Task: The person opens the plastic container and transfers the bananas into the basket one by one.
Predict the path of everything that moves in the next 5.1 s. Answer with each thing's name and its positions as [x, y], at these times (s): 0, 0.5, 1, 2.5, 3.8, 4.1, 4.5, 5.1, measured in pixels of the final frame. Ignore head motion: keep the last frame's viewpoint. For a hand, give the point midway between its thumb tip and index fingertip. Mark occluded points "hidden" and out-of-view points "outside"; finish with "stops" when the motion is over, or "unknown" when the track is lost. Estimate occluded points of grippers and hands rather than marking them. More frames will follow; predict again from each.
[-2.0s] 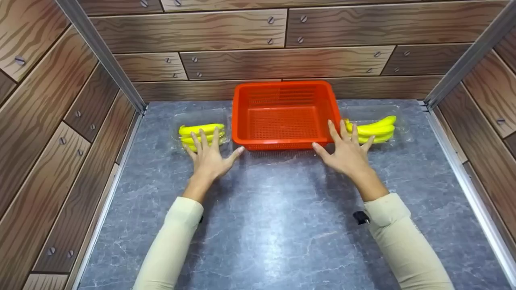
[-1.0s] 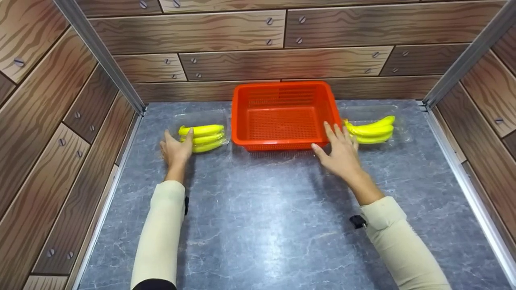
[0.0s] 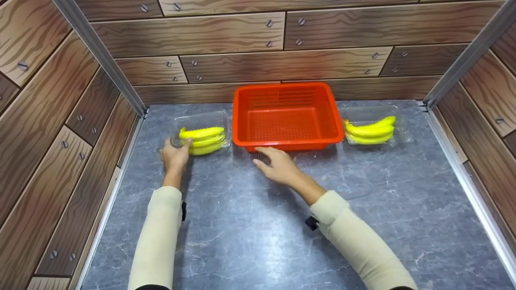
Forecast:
clear plastic clamshell container: [201, 134] [202, 138] [206, 143] [206, 148] [209, 164] [211, 167] [217, 172] [230, 175]
bunch of yellow bananas: [202, 140] [204, 145] [206, 149] [207, 154] [210, 171] [212, 174] [218, 179] [230, 183]
left hand: [190, 143] [190, 146] [192, 150] [192, 155] [193, 171] [196, 173] [201, 178] [216, 180]
right hand: [262, 159] [251, 160] [235, 152] [236, 151] [241, 165] [244, 169] [250, 175] [263, 180]

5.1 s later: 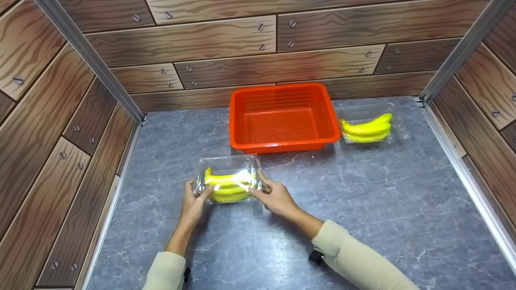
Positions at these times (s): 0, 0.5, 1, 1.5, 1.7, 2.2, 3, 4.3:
clear plastic clamshell container: [228, 180] [247, 179] [255, 179] stops
bunch of yellow bananas: [229, 187] [248, 187] [256, 187] stops
left hand: [215, 185] [234, 186] [242, 186] [240, 186] [239, 186] [241, 191] stops
right hand: [261, 182] [281, 182] [289, 182] [291, 183] [291, 183] [292, 182] [293, 182] [261, 185]

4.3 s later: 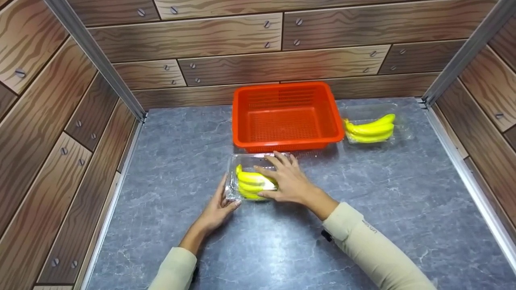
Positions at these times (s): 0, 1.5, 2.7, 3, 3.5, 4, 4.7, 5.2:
right hand: [264, 184] [264, 180] [280, 183] [281, 183] [281, 181] [282, 176] [288, 169] [290, 163]

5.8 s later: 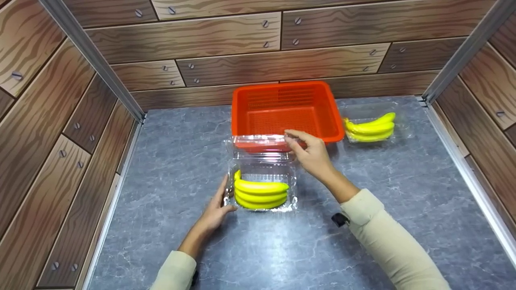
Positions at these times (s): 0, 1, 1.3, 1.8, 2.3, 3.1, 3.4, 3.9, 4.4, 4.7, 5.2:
bunch of yellow bananas: [260, 194] [260, 194] [260, 194] [260, 194] [263, 202] [263, 199] [264, 196] [265, 191] [268, 179] [272, 167] [285, 134]
right hand: [292, 141] [292, 129] [303, 131] [280, 179] [274, 199] [278, 203] [279, 199] [281, 195] [285, 185] [289, 175] [303, 147]

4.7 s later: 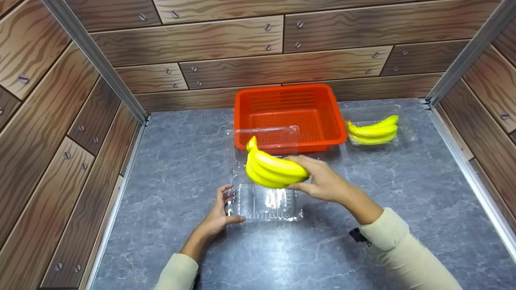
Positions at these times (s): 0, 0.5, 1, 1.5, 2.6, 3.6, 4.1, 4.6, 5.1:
bunch of yellow bananas: [274, 170] [288, 137] [311, 103] [315, 104] [307, 123] stops
right hand: [291, 178] [305, 150] [323, 120] [324, 115] [314, 128] [317, 125] [317, 126] [303, 168] [299, 187]

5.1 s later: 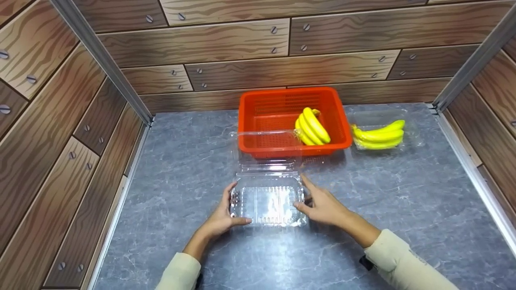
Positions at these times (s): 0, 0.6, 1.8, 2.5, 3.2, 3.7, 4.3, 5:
clear plastic clamshell container: [268, 190] [257, 191] [223, 190] [219, 187] [212, 183] [211, 176] [214, 157] [213, 151]
left hand: [251, 203] [243, 204] [208, 200] [203, 198] [198, 193] [192, 181] [191, 169] [193, 164]
right hand: [303, 191] [293, 197] [255, 182] [248, 177] [242, 180] [244, 183] [243, 166] [243, 161]

